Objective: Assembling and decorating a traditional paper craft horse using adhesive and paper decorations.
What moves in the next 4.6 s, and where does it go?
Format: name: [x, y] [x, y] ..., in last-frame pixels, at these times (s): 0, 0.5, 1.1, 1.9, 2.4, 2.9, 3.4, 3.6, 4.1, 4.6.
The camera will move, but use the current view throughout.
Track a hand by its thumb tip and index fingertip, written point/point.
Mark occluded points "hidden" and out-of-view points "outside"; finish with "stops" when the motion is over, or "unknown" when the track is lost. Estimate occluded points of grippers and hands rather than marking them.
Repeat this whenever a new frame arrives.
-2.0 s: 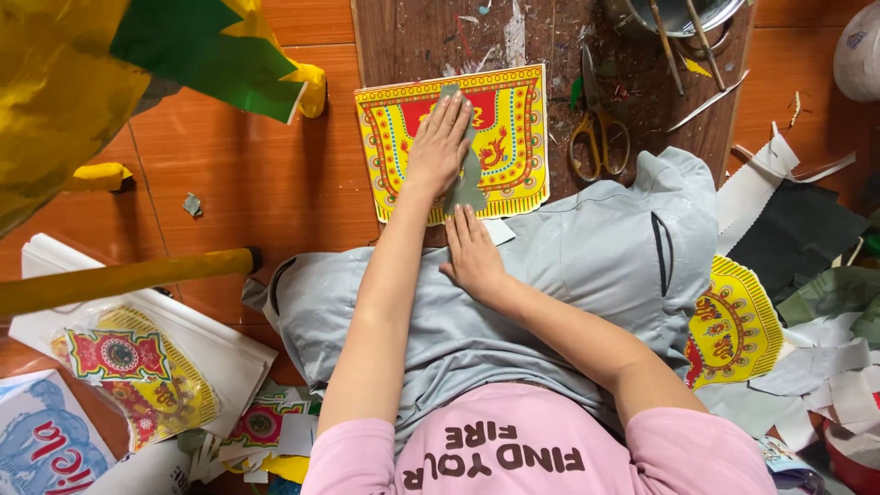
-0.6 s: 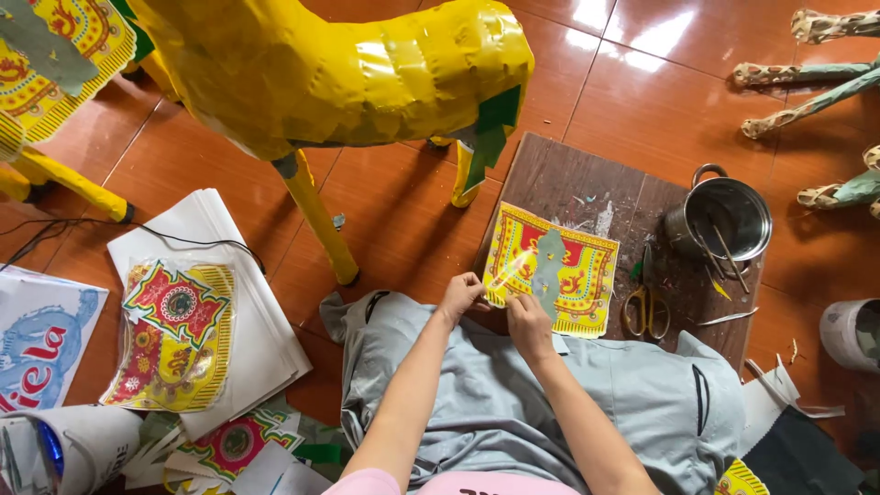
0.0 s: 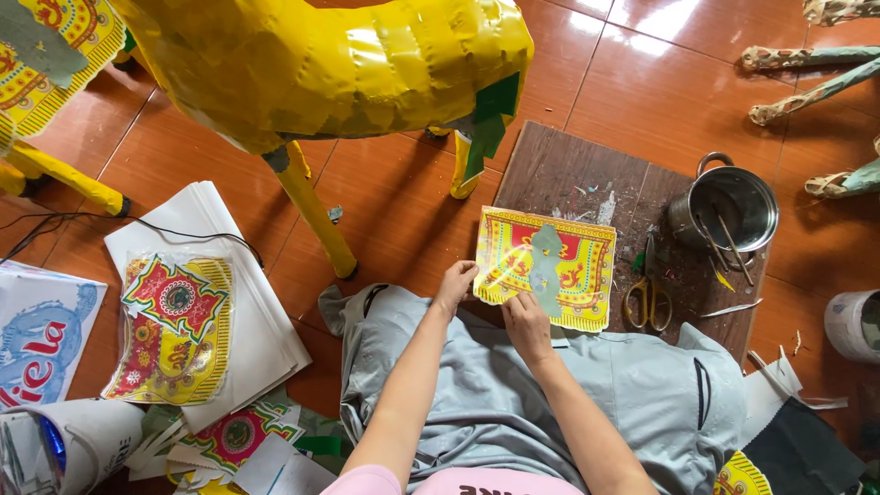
yellow and red paper saddle with grey cutout: [546, 268] [548, 265] [576, 266] [499, 291] [472, 277] [422, 242] [383, 125] [386, 113] stops
left hand: [477, 265]/[480, 266] [471, 263]/[478, 260] [482, 285]/[478, 268] [465, 239]/[461, 231] [457, 269]/[464, 271] [294, 204]/[302, 199] [258, 102]/[258, 111] [266, 97]/[260, 110] [270, 95]/[255, 109] [325, 77]/[319, 65]
right hand: [502, 304]/[508, 308] [509, 298]/[510, 290] [576, 271]/[581, 280] [476, 343]/[472, 336] [521, 272]/[528, 224] [529, 177]/[524, 175] [495, 66]/[490, 73] [488, 57]/[487, 66] [479, 54]/[489, 63] [478, 55]/[486, 63]

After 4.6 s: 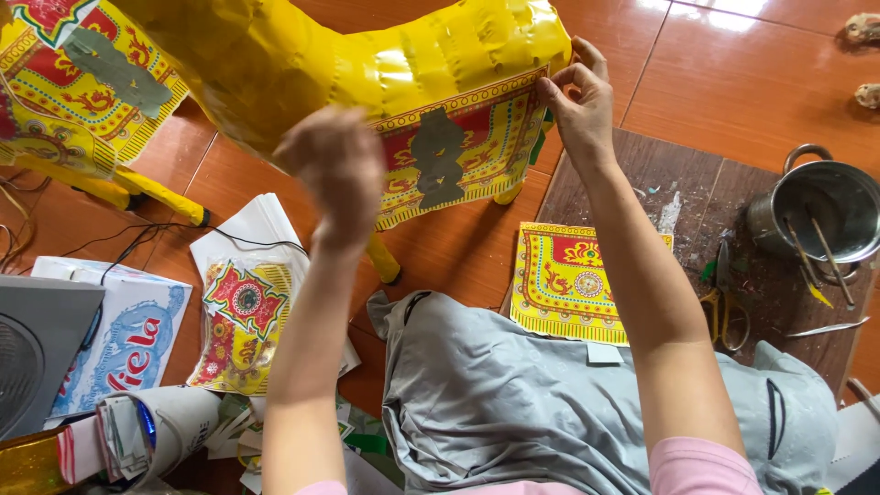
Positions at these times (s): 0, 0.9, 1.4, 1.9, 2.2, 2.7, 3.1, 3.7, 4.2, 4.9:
yellow and red paper saddle with grey cutout: [436, 154] [426, 152] [425, 153] [415, 153] [415, 153] [415, 153] [415, 153] [415, 153] [399, 165] [410, 169]
large yellow paper horse: [385, 69] [382, 80] [375, 81] [371, 79] [368, 77] [360, 69] [368, 76] [346, 100] stops
left hand: [369, 127]/[362, 118] [454, 45]/[414, 25] [457, 46]/outside unknown
right hand: [536, 80]/[546, 87] [503, 127]/[506, 119] [589, 192]/[590, 177] [638, 316]/[641, 306] [626, 313]/[629, 305] [618, 316]/[620, 309] [619, 316]/[622, 310] [499, 246]/[497, 201] [417, 161]/[410, 119] [508, 178]/[515, 165]

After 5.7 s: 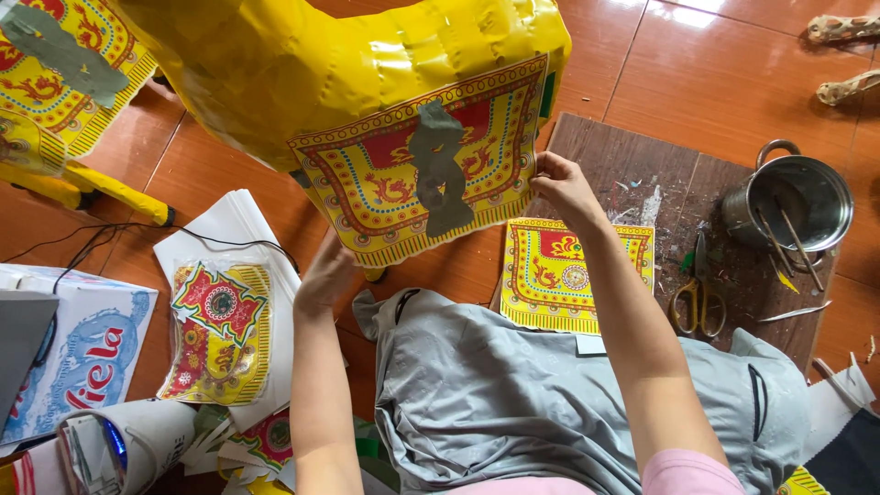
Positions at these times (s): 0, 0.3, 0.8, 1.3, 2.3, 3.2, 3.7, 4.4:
large yellow paper horse: [385, 66] [385, 66] [385, 66] [390, 70] [410, 135] [421, 78] [428, 42] [443, 20]
left hand: [364, 242]/[373, 226] [347, 205]/[347, 187] [337, 199]/[334, 179] [347, 203]/[335, 201] [313, 241]/[310, 232] [334, 345]/[333, 335] [387, 226]/[361, 206] [475, 250]/[465, 234]
right hand: [531, 180]/[524, 169] [524, 171]/[520, 161] [526, 165]/[526, 161] [546, 64]/[585, 16] [602, 208]/[604, 187] [669, 241]/[669, 252] [635, 277]/[633, 274] [328, 101]/[356, 81]

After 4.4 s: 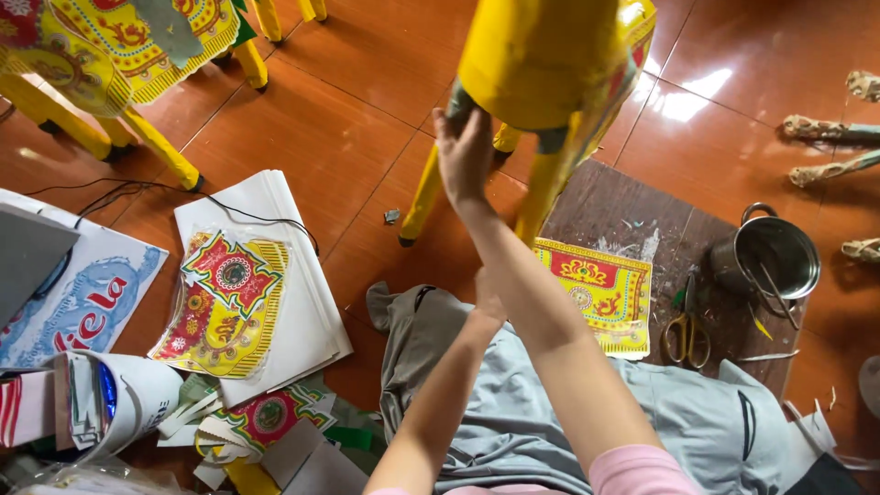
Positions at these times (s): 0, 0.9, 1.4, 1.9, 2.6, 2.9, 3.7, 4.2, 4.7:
large yellow paper horse: [557, 62] [340, 171] [326, 200] [322, 204] [483, 177] stops
left hand: [528, 271]/[517, 255] [370, 281]/[351, 272] [391, 273]/[381, 270] [385, 280]/[358, 262] [583, 386]/[582, 368] [683, 453]/[678, 482] [614, 395]/[601, 414] [565, 416]/[548, 432] [542, 328]/[545, 337]
right hand: [435, 112]/[462, 100] [508, 149]/[496, 128] unknown

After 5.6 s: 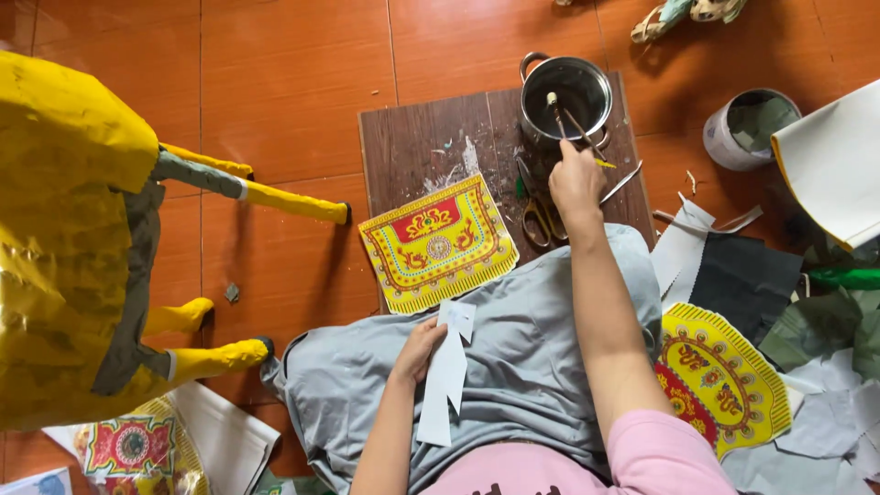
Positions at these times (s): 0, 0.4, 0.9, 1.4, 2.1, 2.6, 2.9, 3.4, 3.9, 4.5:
green notched paper strip with pale grey back: [445, 371] [446, 378] [379, 315] [337, 316] [423, 313] [421, 316] [408, 312] [377, 297] [379, 299] [337, 289]
thin wooden glue brush with white tip: [558, 127] [537, 147] [473, 138] [368, 298] [370, 239] [426, 187] [530, 141] [400, 287] [447, 181] [424, 285]
left hand: [449, 325]/[457, 319] [439, 331]/[444, 315] [344, 297]/[341, 281] [312, 302]/[311, 283] [408, 288]/[415, 273] [397, 291]/[402, 275] [381, 292]/[384, 277] [341, 290]/[342, 269] [345, 294]/[341, 273] [298, 306]/[312, 274]
right hand: [563, 159]/[562, 140] [540, 177]/[533, 164] [508, 173]/[501, 171] [437, 285]/[427, 280] [414, 284]/[421, 274] [460, 234]/[461, 228] [551, 190]/[551, 183] [463, 280]/[446, 272] [501, 213]/[484, 198] [480, 270]/[469, 264]

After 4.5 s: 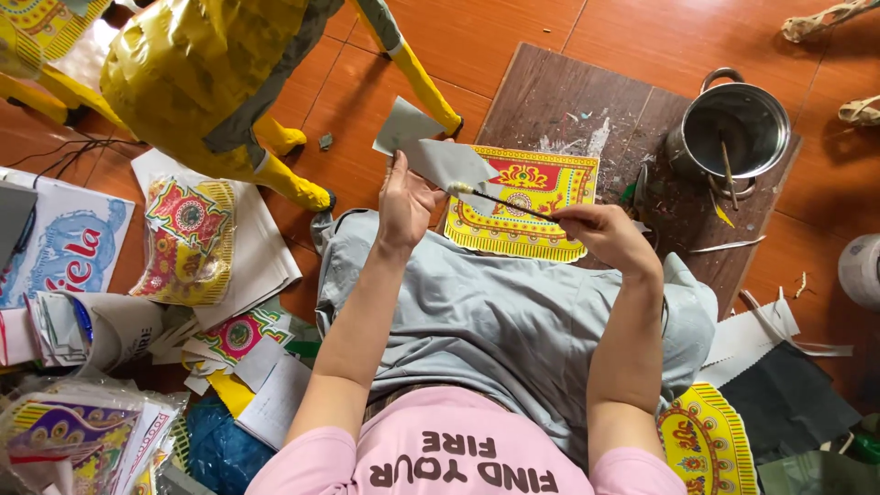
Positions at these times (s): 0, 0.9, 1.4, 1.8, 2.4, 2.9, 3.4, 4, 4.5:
green notched paper strip with pale grey back: [440, 155] [447, 196] [364, 239] [245, 200] [236, 172] [238, 172] [235, 174] [224, 170] [224, 148]
thin wooden glue brush with white tip: [509, 205] [690, 173] [690, 173] hidden hidden hidden hidden hidden hidden
left hand: [399, 151]/[424, 132] [426, 200]/[432, 156] [351, 228]/[378, 189] [269, 240]/[288, 206] [286, 202]/[283, 199] [288, 200]/[279, 194] [289, 199]/[280, 194] [288, 199]/[276, 192] [288, 225]/[283, 223]
right hand: [562, 226]/[555, 216] [603, 161]/[598, 147] [321, 209]/[312, 203] [200, 168]/[202, 161] [195, 144]/[197, 133] [196, 145]/[196, 133] [179, 149]/[137, 108] [181, 141]/[115, 83] [465, 164]/[458, 150]

